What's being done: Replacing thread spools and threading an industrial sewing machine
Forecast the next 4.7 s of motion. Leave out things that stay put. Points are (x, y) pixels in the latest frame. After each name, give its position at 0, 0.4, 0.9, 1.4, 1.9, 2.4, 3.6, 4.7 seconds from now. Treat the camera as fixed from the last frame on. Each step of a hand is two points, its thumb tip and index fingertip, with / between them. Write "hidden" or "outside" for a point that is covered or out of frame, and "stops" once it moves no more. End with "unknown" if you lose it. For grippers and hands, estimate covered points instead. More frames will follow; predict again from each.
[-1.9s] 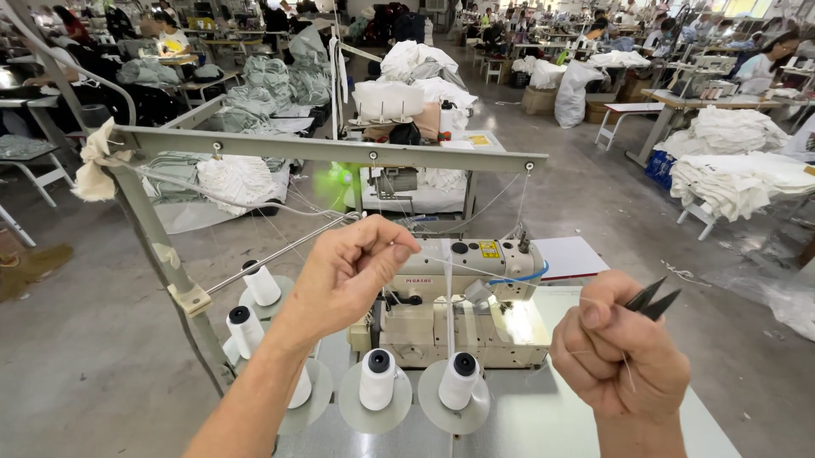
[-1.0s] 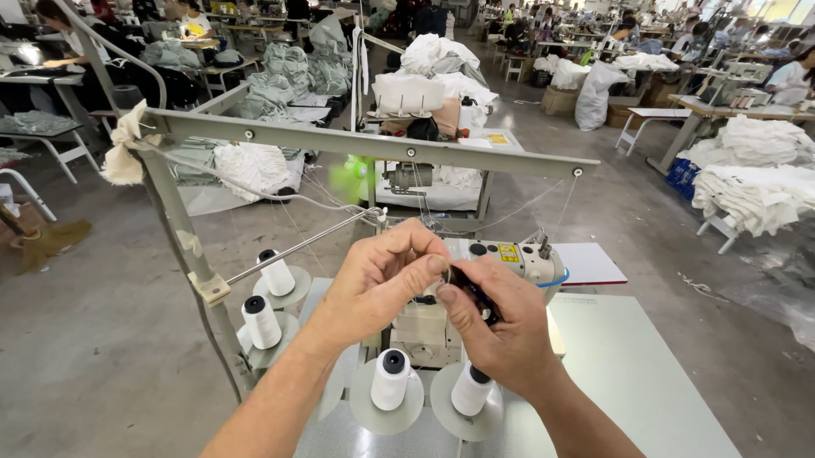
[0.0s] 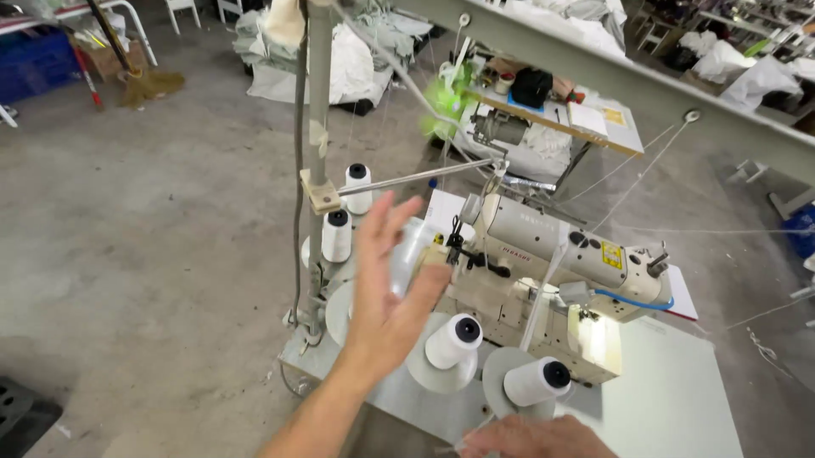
black thread snips: (563, 381) (497, 364) (460, 393) (465, 375) (434, 378) (438, 398) (450, 388) (456, 372)
white thread spool with black core: (375, 303) (375, 303) (374, 303) (349, 296) (377, 335) (389, 349) (390, 356) (382, 350)
white thread strand: (456, 448) (443, 340) (436, 343) (428, 345) (422, 347) (420, 365) (432, 366) (445, 358)
left hand: (444, 272)/(397, 198) (431, 359)/(452, 360) (363, 324)/(352, 277) (354, 299)/(358, 255) (348, 312)/(395, 314) (364, 322)/(394, 314) (372, 335)/(390, 312) (376, 374)/(376, 319)
right hand: outside/(462, 442) (454, 361)/(440, 349) (426, 386)/(414, 391) (427, 357)/(419, 347) (395, 365)/(393, 344) (418, 368)/(409, 372) (416, 385)/(414, 396) (425, 379)/(420, 375)

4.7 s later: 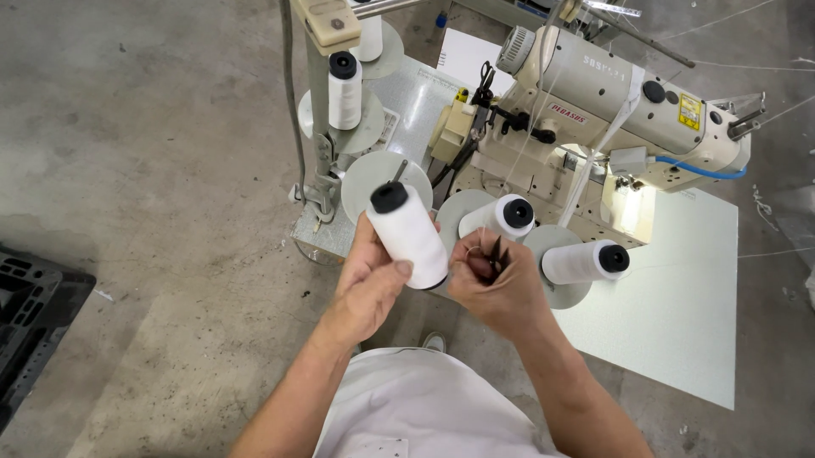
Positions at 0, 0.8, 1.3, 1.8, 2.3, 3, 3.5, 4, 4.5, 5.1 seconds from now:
black thread snips: (497, 260) (493, 282) (474, 322) (469, 326) (489, 320) (484, 318) (473, 314) (511, 292) (552, 269) (494, 208)
white thread spool with black core: (409, 235) (396, 236) (399, 244) (414, 249) (395, 248) (393, 253) (390, 251) (390, 248) (368, 218) (393, 172)
white thread strand: (484, 244) (475, 260) (464, 281) (453, 287) (479, 280) (474, 277) (457, 286) (474, 272) (531, 235) (472, 195)
left hand: (409, 269)/(402, 203) (380, 270)/(379, 188) (374, 254)/(413, 211) (397, 254)/(414, 213) (363, 223)/(427, 214) (366, 227)/(426, 214) (366, 230)/(413, 209) (364, 224)/(419, 215) (409, 243)/(394, 179) (406, 203)/(409, 146)
right hand: (460, 266)/(455, 263) (429, 281)/(434, 268) (436, 284)/(436, 293) (455, 289)/(444, 302) (426, 314)/(449, 307) (437, 300)/(445, 302) (418, 299)/(423, 284) (460, 280)/(466, 284) (491, 255)/(497, 265) (447, 200)/(454, 207)

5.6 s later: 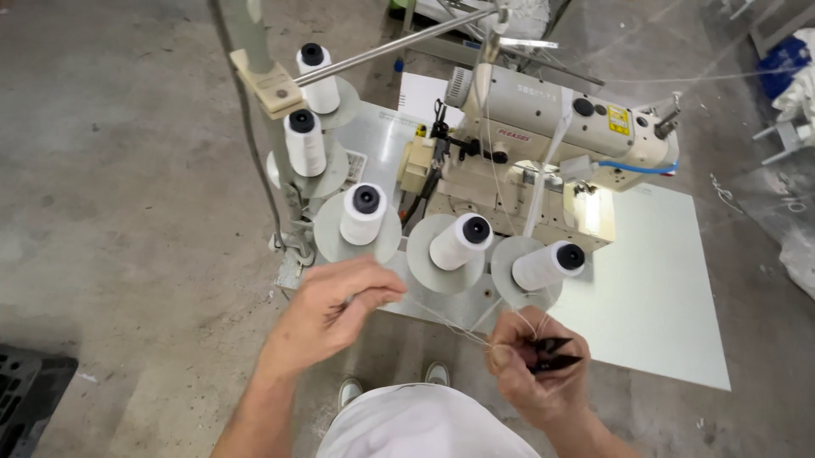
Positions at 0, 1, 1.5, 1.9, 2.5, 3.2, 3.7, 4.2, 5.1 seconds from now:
black thread snips: (549, 355) (521, 386) (543, 251) (502, 245) (554, 370) (607, 277) (529, 275) (561, 273) (641, 214)
white thread strand: (452, 327) (471, 337) (510, 183) (464, 199) (515, 363) (524, 248) (550, 163) (512, 161) (518, 168)
left hand: (390, 286)/(405, 294) (419, 289)/(456, 308) (450, 346)/(444, 352) unknown
right hand: (490, 345)/(502, 359) (514, 378)/(511, 378) (506, 224)/(536, 154) (467, 231)/(437, 239) (528, 356)/(503, 322) (537, 257)/(518, 254) (505, 210)/(496, 194) (543, 190)/(498, 196) (535, 200)/(546, 167)

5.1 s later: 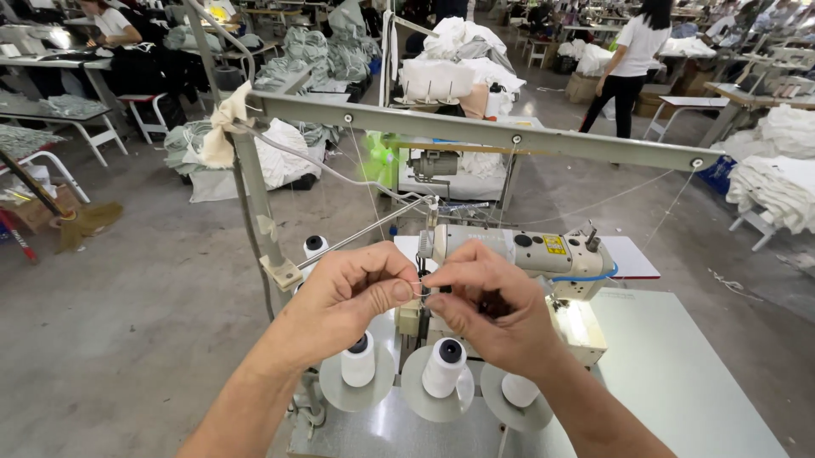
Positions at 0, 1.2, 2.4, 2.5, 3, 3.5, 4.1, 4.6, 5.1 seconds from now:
black thread snips: (492, 303) (547, 331) (540, 337) (500, 333) (448, 303) (483, 283) (416, 207) (437, 203) (556, 316)
white thread strand: (422, 290) (461, 297) (418, 285) (423, 266) (420, 281) (419, 289) (378, 267) (385, 271) (379, 320)
left hand: (412, 285)/(416, 296) (409, 264)/(422, 266) (391, 259)/(396, 263) (395, 260)/(400, 263) (409, 272)/(413, 280) (398, 284)/(407, 289) (370, 331)/(383, 327) (366, 336)/(379, 335) (363, 333)/(377, 327)
right hand: (434, 306)/(429, 287) (514, 331)/(502, 342) (523, 343)/(500, 288) (484, 335)/(460, 287) (426, 309)/(421, 283) (473, 261)/(438, 274) (371, 196)/(401, 244) (389, 186)/(425, 234) (516, 338)/(498, 326)

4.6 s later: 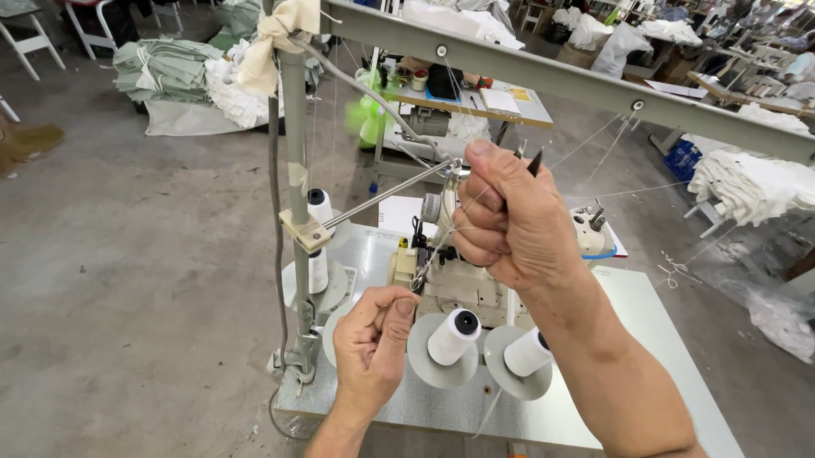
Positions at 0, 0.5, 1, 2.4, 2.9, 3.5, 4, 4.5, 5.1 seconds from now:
black thread snips: (531, 169) (638, 303) (507, 418) (549, 230) (542, 190) (487, 231) (548, 138) (556, 183) (571, 202)
white thread strand: (444, 239) (420, 289) (422, 288) (494, 206) (488, 166) (458, 130) (475, 159) (478, 157) (491, 166)
left hand: (407, 305)/(418, 305) (403, 302)/(416, 296) (411, 309)/(420, 300) (451, 200)/(496, 206) (480, 172)/(488, 178) (431, 139)/(503, 139) (468, 159)/(486, 135) (469, 128)/(471, 150) (478, 137)/(480, 149)
right hand: (475, 143)/(506, 203) (588, 322)/(565, 307) (489, 415)/(453, 401) (495, 232)/(485, 194) (495, 152)/(493, 150) (468, 155)/(466, 160) (483, 127)/(478, 146) (480, 160)/(490, 133) (533, 149)/(511, 161)

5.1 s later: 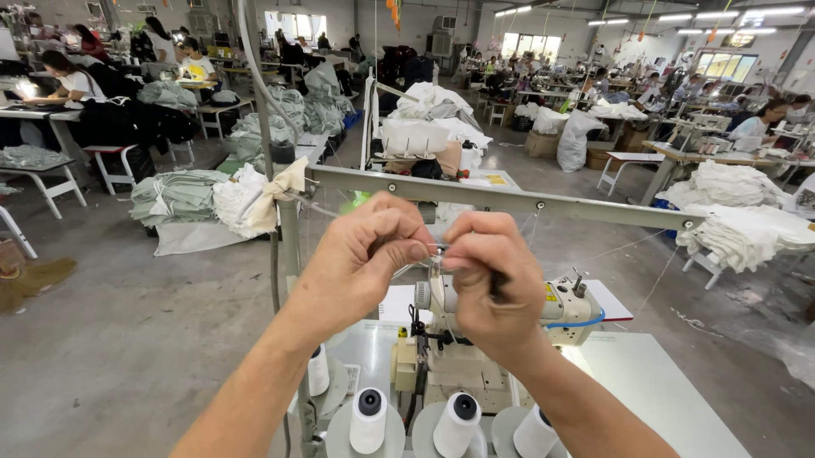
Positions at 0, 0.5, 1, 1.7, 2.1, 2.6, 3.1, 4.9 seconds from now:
black thread snips: (498, 284) (610, 277) (602, 316) (475, 304) (483, 303) (463, 293) (453, 270) outside
white thread strand: (437, 262) (477, 259) (469, 267) (426, 253) (426, 245) (421, 257) (428, 255) hidden
left hand: (426, 241)/(429, 250) (424, 243)/(433, 230) (413, 258)/(418, 248) (413, 241)/(415, 240) (412, 242)/(413, 245) (412, 249)/(411, 257) (413, 247)/(417, 250) outside
right hand: (460, 248)/(450, 257) (571, 245)/(559, 261) (559, 281)/(540, 293) (455, 262)/(430, 290) (457, 304)/(436, 246) (458, 299)/(433, 250) (467, 265)/(449, 276) outside

